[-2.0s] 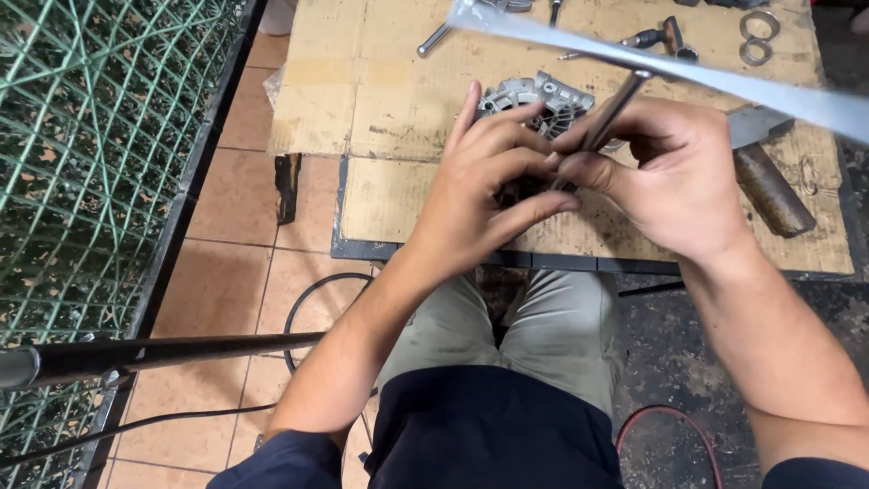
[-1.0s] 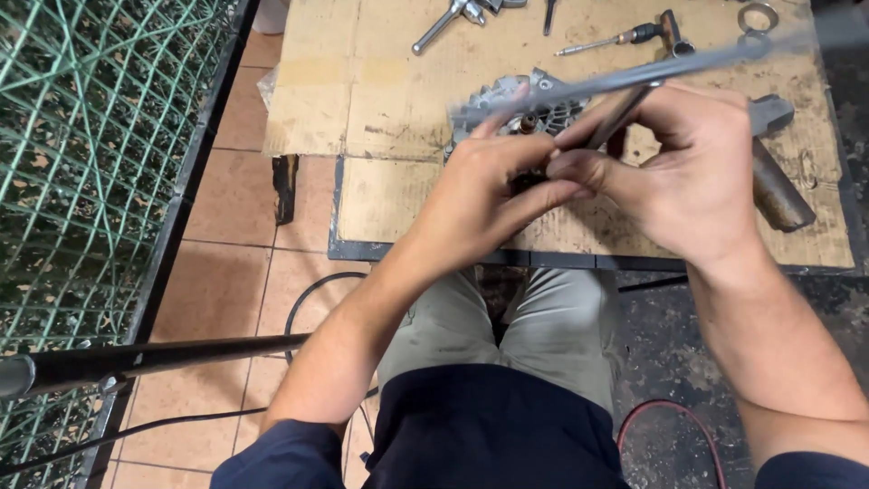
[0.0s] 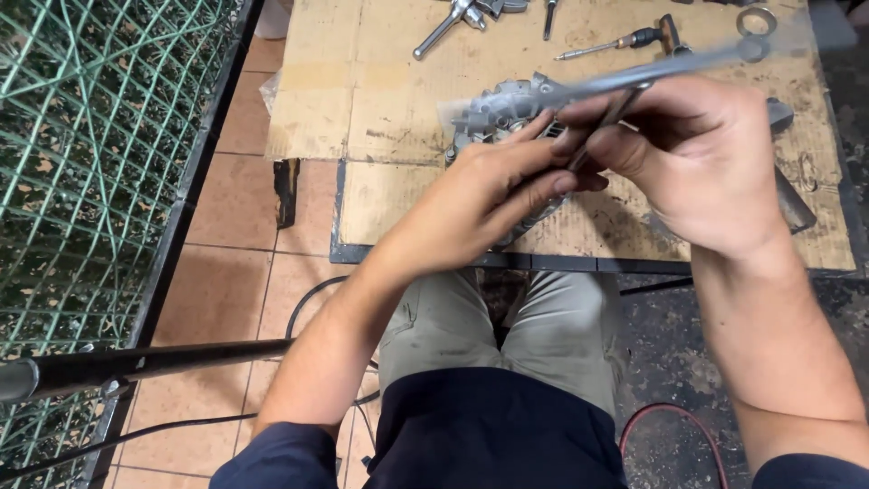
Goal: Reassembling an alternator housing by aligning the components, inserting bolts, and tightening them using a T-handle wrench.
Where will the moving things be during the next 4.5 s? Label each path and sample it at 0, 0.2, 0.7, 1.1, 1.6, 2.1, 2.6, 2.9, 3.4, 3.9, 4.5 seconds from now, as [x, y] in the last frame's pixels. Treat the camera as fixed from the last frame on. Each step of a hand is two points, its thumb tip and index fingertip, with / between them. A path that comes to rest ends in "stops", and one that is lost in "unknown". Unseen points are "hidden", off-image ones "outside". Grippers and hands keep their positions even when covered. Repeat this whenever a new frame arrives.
steel T-handle wrench: [633, 90] [632, 96] [622, 89] [616, 95] [591, 150] [636, 132] [576, 126] [551, 153] [540, 151] [430, 95] [534, 163]
left hand: [570, 186]/[587, 163] [581, 193]/[588, 159] [583, 185]/[588, 168] [579, 174]/[612, 152] [569, 190]/[571, 202] [576, 203]/[563, 208] [558, 194]/[563, 210] [578, 217]/[568, 181] [567, 196]/[560, 152] [548, 187]/[536, 188] [558, 190]/[556, 159]
right hand: [588, 141]/[585, 112] [565, 143]/[591, 122] [580, 129]/[607, 85] unknown

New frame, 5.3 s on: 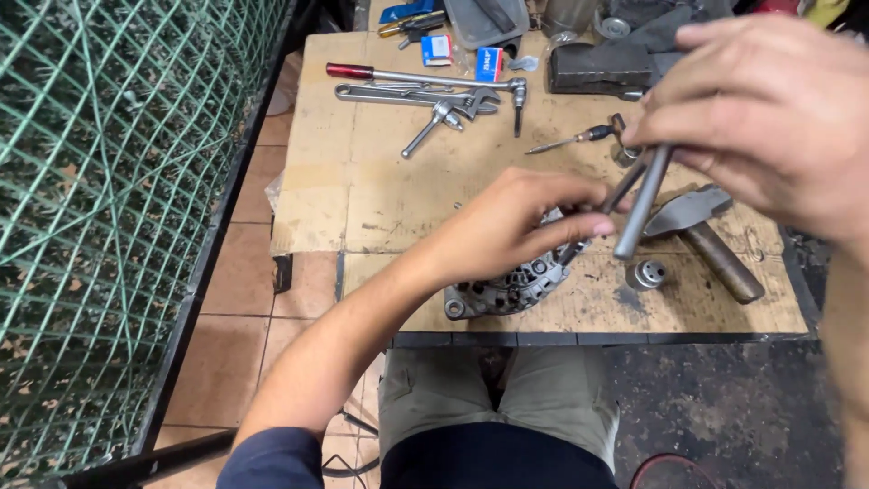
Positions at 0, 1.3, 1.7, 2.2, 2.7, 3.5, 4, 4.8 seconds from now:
steel T-handle wrench: [646, 163] [663, 213] [633, 231] [638, 222] [630, 208] [642, 202] [651, 196] [649, 199]
left hand: [603, 233]/[624, 214] [612, 264]/[606, 268] [609, 260]/[608, 270] [609, 256]/[583, 268] [606, 252]/[587, 273] [607, 259]/[578, 272] [609, 258]/[582, 270] [612, 260]/[592, 276]
right hand: [652, 151]/[638, 129] [714, 187]/[615, 165] [703, 209]/[611, 189] [720, 185]/[613, 174] [716, 179]/[615, 167] [698, 205]/[627, 165] [702, 194]/[617, 144] [672, 202]/[605, 147]

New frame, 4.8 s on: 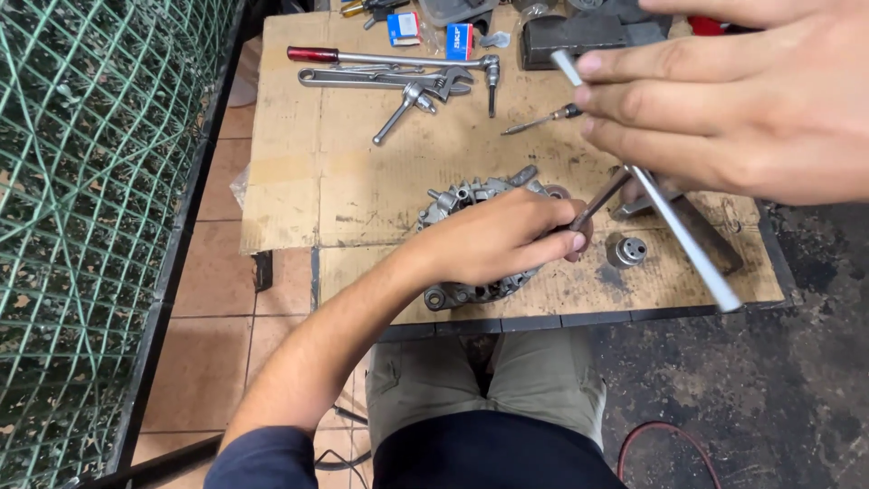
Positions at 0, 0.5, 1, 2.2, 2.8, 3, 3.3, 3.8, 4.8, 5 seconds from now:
steel T-handle wrench: [625, 174] [617, 183] [462, 95] [448, 105] [425, 111] [433, 112] [425, 95] [432, 92] [410, 112] [400, 124]
left hand: [589, 240]/[571, 257] [599, 238]/[617, 244] [457, 165]/[466, 159] [445, 179]/[456, 162] [435, 170]/[455, 156] [441, 174]/[449, 165] [426, 165]/[439, 144] [415, 163]/[439, 145] [413, 162]/[446, 146] [448, 198]/[452, 146]
right hand: [648, 176]/[576, 121] [636, 177]/[634, 130] [476, 78]/[418, 47] [466, 120]/[421, 74] [440, 162]/[410, 152] [417, 150]/[404, 142] [420, 127]/[391, 105] [422, 126]/[409, 113] [464, 54]/[386, 76] [471, 54]/[367, 100]

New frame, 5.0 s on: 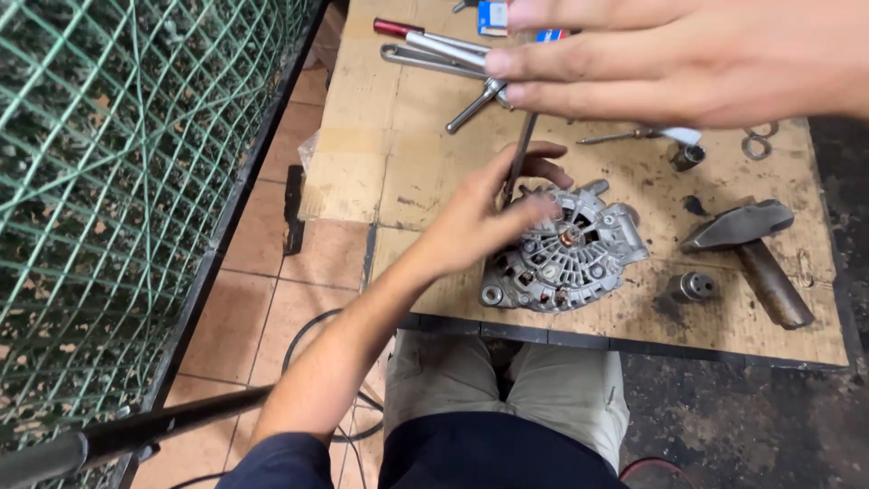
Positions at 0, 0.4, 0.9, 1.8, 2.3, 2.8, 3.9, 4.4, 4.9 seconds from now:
steel T-handle wrench: [531, 120] [583, 109] [531, 92] [567, 109] [554, 106] [527, 116] [548, 118] [565, 92] [677, 77]
left hand: [552, 204]/[557, 149] [570, 245]/[551, 169] [567, 240]/[541, 181] [568, 239]/[540, 185] [567, 240]/[536, 177] [567, 239]/[538, 175] [567, 233]/[539, 178] [562, 237]/[550, 175] [612, 183]/[616, 169]
right hand: [620, 59]/[513, 90] [561, 55]/[553, 31] [560, 106]/[526, 42] [535, 82]/[525, 44] [568, 69]/[533, 34] [559, 84]/[524, 79] [513, 72]/[604, 99] [563, 72]/[553, 45] [693, 60]/[669, 39]

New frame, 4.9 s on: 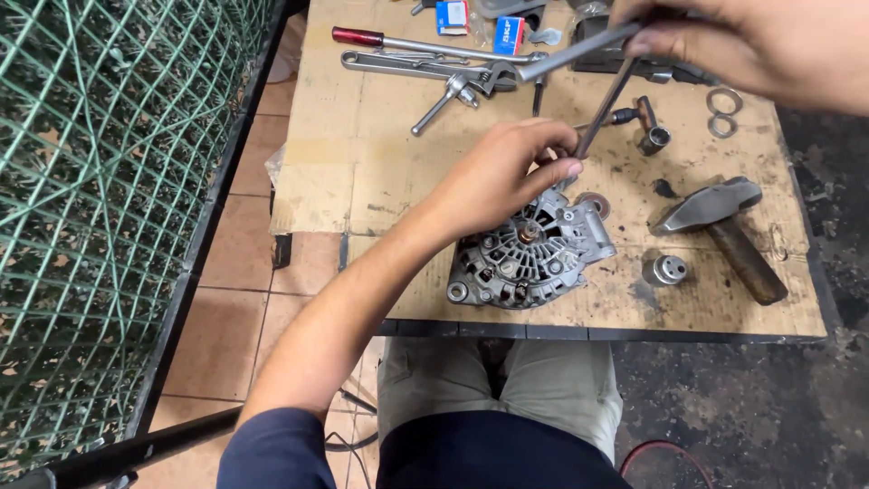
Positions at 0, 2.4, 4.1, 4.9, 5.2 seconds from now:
steel T-handle wrench: [630, 62] [604, 85] [612, 78] [617, 88] [617, 92]
left hand: [576, 173]/[580, 158] [587, 168]/[575, 173] [578, 168]/[562, 179] stops
right hand: [644, 44]/[619, 24] [646, 63]/[554, 43] [648, 73]/[548, 43] [627, 90]/[652, 57] [627, 86]/[647, 67]

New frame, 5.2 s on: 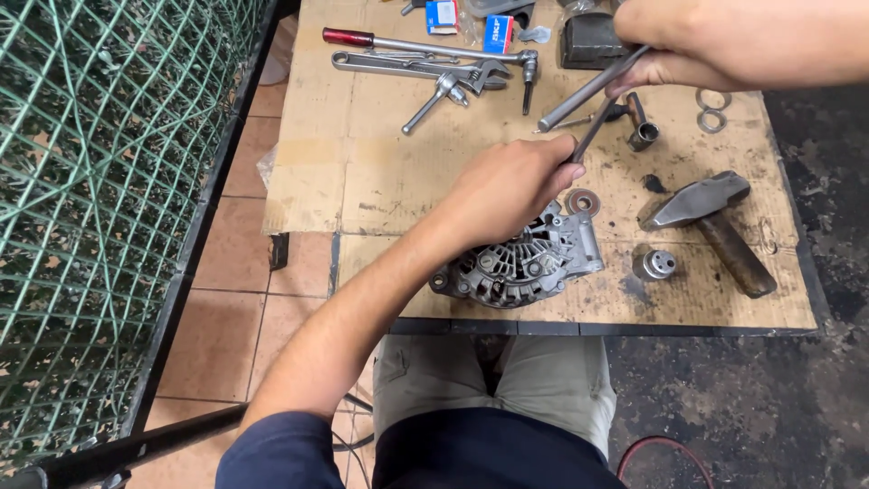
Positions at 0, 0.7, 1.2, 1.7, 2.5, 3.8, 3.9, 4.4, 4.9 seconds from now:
steel T-handle wrench: [614, 90] [603, 112] [605, 115] [641, 68] [530, 246] [500, 254] [514, 274] [488, 282] [474, 317]
silver alternator: [513, 253] [522, 242] [524, 246] [523, 245] [503, 250] [500, 255] [502, 247] [503, 249] [488, 278]
left hand: [581, 172]/[559, 183] [501, 313]/[502, 174] [502, 315]/[501, 181] [516, 317]/[489, 184] [508, 334]/[443, 221] [518, 310]/[455, 210] [516, 308]/[454, 215] [507, 315]/[460, 212] [497, 314]/[465, 210]
right hand: [624, 84]/[643, 64] [605, 108]/[642, 81] [596, 101]/[655, 80] [653, 56]/[650, 37] [523, 238]/[542, 213] [507, 275]/[564, 286] [498, 256]/[518, 268] [574, 276]/[494, 291] [510, 333]/[454, 281]

